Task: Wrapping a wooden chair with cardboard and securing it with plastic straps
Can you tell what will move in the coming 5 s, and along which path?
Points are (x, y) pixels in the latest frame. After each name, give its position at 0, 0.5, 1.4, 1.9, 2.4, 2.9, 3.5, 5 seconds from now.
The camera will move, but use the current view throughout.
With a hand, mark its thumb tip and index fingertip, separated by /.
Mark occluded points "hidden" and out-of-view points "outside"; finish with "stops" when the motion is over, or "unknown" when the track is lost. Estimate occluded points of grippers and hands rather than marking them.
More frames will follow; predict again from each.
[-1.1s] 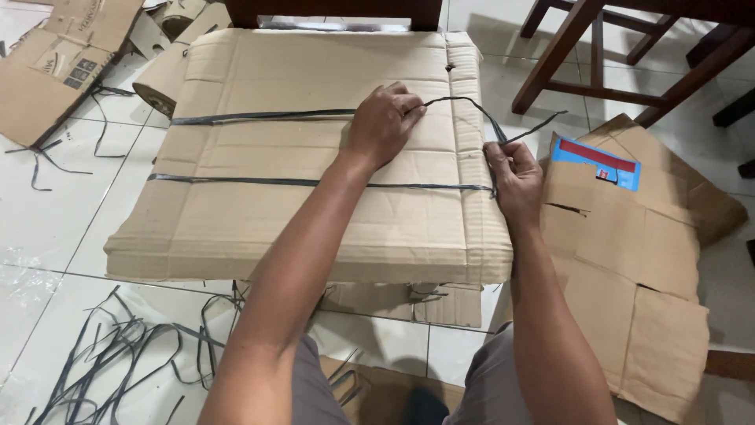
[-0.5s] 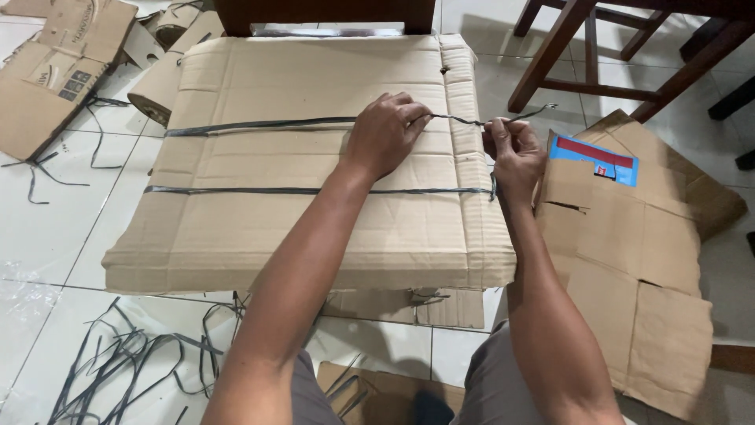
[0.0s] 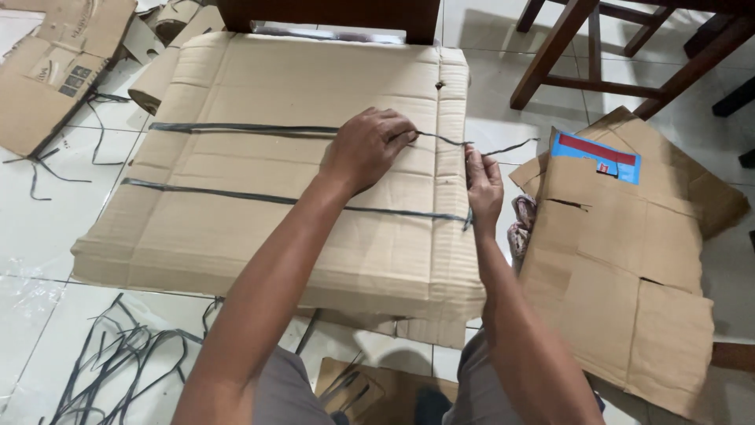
black plastic strap: (309, 130) (317, 134) (319, 139) (321, 137) (318, 137) (319, 138) (316, 136) (324, 144)
left hand: (410, 138)/(412, 138) (440, 147)/(440, 147) (462, 157)/(463, 153) (459, 151)/(461, 141) (454, 148)/(459, 139) (464, 147)/(457, 145) (446, 121)/(445, 137) (465, 116)/(464, 135)
right hand: (475, 155)/(470, 155) (459, 159)/(461, 164) (474, 156)/(479, 152) (472, 152)/(465, 161) (474, 151)/(468, 156) (473, 150)/(466, 152) (458, 164)/(455, 162) (505, 133)/(499, 151)

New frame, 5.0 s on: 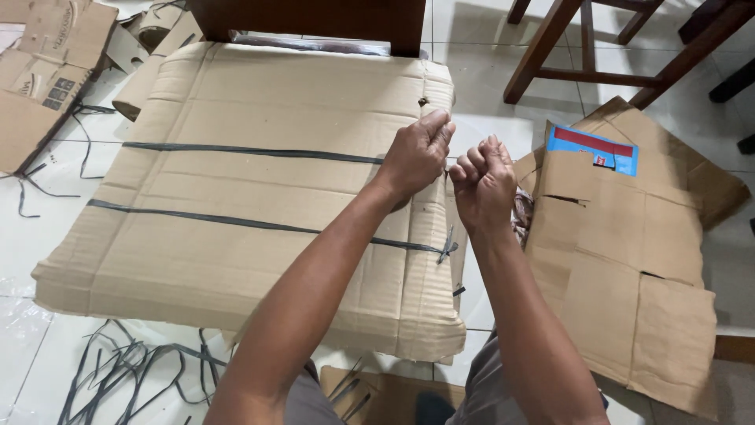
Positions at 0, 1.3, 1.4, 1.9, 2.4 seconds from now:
left hand: (448, 120)/(449, 141) (463, 124)/(457, 143) stops
right hand: (494, 136)/(488, 157) (491, 148)/(477, 156) (490, 155)/(471, 152) (488, 160)/(475, 148) (493, 148)/(478, 140)

